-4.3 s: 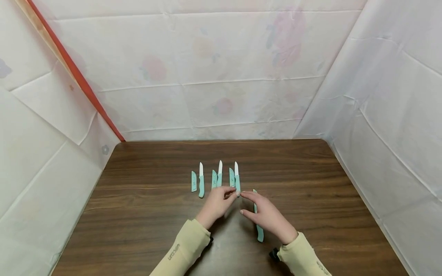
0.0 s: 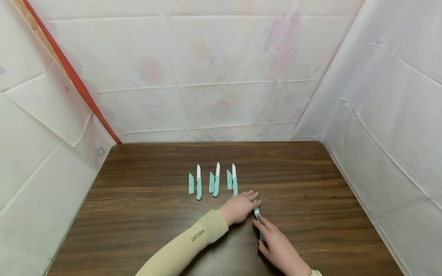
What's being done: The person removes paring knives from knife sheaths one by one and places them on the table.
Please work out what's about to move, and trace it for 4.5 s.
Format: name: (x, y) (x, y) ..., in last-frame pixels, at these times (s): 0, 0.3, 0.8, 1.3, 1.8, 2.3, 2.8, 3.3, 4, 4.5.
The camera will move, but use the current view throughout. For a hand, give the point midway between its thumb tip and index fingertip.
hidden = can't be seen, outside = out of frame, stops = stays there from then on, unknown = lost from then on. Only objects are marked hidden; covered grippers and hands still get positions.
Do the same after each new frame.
paring knife with mint handle and white blade: (258, 218) (259, 217) (260, 217) (259, 216) (258, 215) (258, 215) (257, 214) (252, 212) (247, 212) (245, 207)
mint green knife sheath: (256, 205) (256, 205) (257, 205) (257, 210) (255, 209) (254, 210) (252, 209) (247, 209) (240, 210) (237, 207)
left hand: (250, 207) (251, 207) (252, 210) (251, 209) (250, 208) (247, 208) (244, 208) (241, 210) (237, 211) (234, 207)
right hand: (251, 233) (252, 232) (253, 233) (253, 232) (254, 230) (254, 229) (255, 228) (248, 225) (244, 221) (240, 216)

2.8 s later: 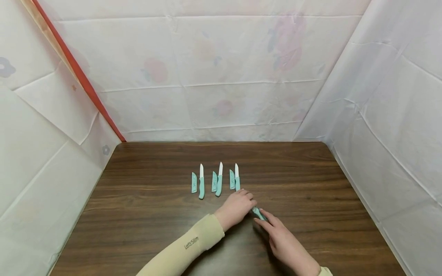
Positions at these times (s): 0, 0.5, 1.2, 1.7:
paring knife with mint handle and white blade: (259, 214) (254, 212) (249, 211) (247, 207)
mint green knife sheath: (254, 209) (249, 209) (243, 210) (239, 206)
left hand: (246, 208) (244, 210) (239, 210) (237, 207)
right hand: (257, 228) (250, 225) (246, 221) (242, 215)

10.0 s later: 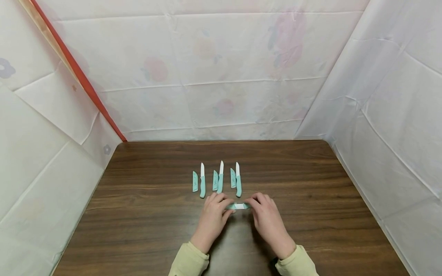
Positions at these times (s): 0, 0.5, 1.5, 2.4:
paring knife with mint handle and white blade: (247, 206) (248, 206) (251, 206) (256, 203)
left hand: (230, 208) (229, 208) (227, 207) (222, 204)
right hand: (242, 206) (243, 206) (247, 206) (254, 205)

